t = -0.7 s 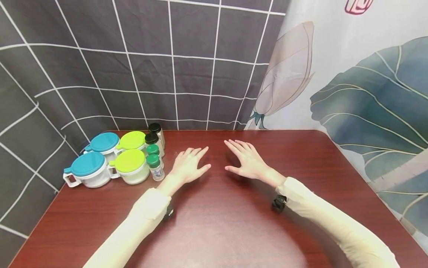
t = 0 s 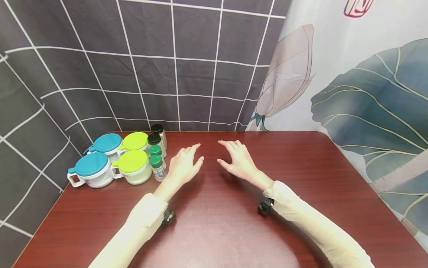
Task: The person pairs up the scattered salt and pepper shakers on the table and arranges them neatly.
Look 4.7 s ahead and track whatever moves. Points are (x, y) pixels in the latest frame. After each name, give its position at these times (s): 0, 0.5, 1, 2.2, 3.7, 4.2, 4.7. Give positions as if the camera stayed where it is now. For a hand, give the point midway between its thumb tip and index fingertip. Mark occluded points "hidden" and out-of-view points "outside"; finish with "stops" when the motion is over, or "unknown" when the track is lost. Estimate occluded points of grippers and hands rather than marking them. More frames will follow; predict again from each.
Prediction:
left hand: (203, 151) (200, 152) (197, 151) (177, 150) (141, 150) (133, 150) (125, 153)
right hand: (221, 151) (213, 152) (206, 153) (189, 148) (173, 143) (172, 139) (169, 137)

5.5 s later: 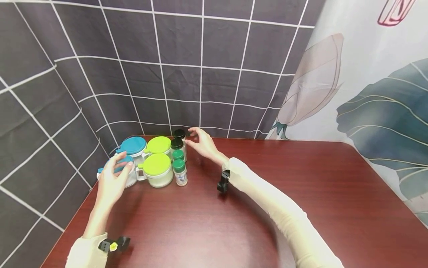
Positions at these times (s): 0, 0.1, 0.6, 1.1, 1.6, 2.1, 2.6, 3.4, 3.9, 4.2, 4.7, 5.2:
white seasoning pot with blue lid: (125, 170) (125, 170) (125, 170) (125, 170) (125, 170) (125, 170) (121, 171) (120, 172) (120, 173) (120, 173) (119, 173) (118, 176)
left hand: (129, 158) (126, 158) (113, 159) (106, 164) (104, 168) (104, 170) (104, 172) (104, 179) (104, 181) (105, 182) (104, 184) (103, 185)

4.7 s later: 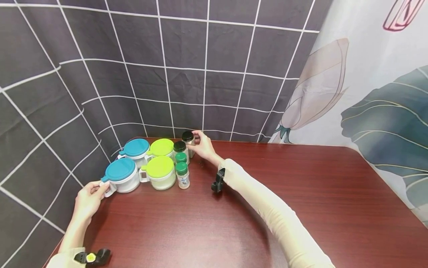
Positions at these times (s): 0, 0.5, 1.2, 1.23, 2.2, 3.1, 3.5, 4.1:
white seasoning pot with blue lid: (122, 175) (122, 177) (120, 176) (120, 176) (114, 174) (118, 168) (125, 161) (135, 155)
glass shaker with black cap: (189, 144) (190, 144) (193, 144) (193, 144) (197, 145) (203, 147) stops
left hand: (107, 185) (106, 186) (102, 185) (102, 185) (95, 183) (100, 179) (107, 173) (117, 163)
right hand: (191, 140) (192, 140) (195, 139) (195, 139) (199, 141) (205, 143) stops

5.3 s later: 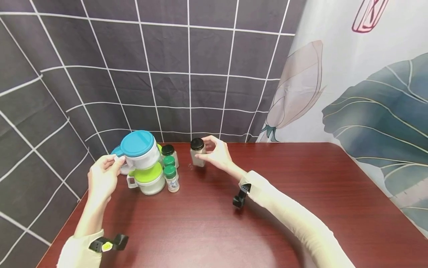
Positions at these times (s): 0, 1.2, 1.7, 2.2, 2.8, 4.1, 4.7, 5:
white seasoning pot with blue lid: (140, 150) (165, 145) (178, 142) (191, 144) (203, 147) (213, 149) (215, 151) (215, 153)
glass shaker with black cap: (198, 152) (209, 152) (215, 152) (222, 152) (228, 152) (233, 150) stops
left hand: (122, 158) (148, 150) (161, 148) (175, 148) (188, 149) (200, 150) (204, 153) (204, 155)
right hand: (201, 149) (212, 148) (218, 149) (225, 148) (231, 148) (237, 147) stops

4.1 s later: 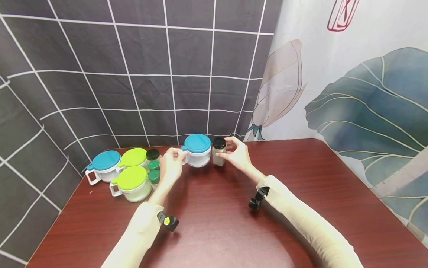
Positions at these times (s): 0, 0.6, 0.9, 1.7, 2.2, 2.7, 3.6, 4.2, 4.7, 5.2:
left hand: (185, 152) (189, 155) (190, 157) (189, 160) (191, 160) (191, 160) (193, 156) stops

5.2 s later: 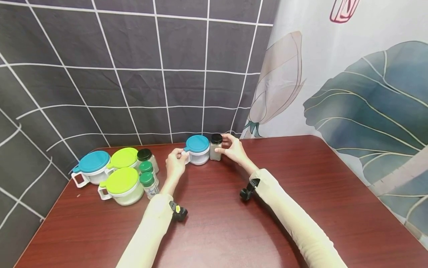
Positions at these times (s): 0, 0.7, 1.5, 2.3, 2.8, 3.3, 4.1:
left hand: (188, 152) (187, 152) (186, 152) (184, 147) (189, 145) (192, 142) (187, 148)
right hand: (220, 143) (219, 143) (220, 144) (223, 141) (222, 141) (217, 140) (209, 144)

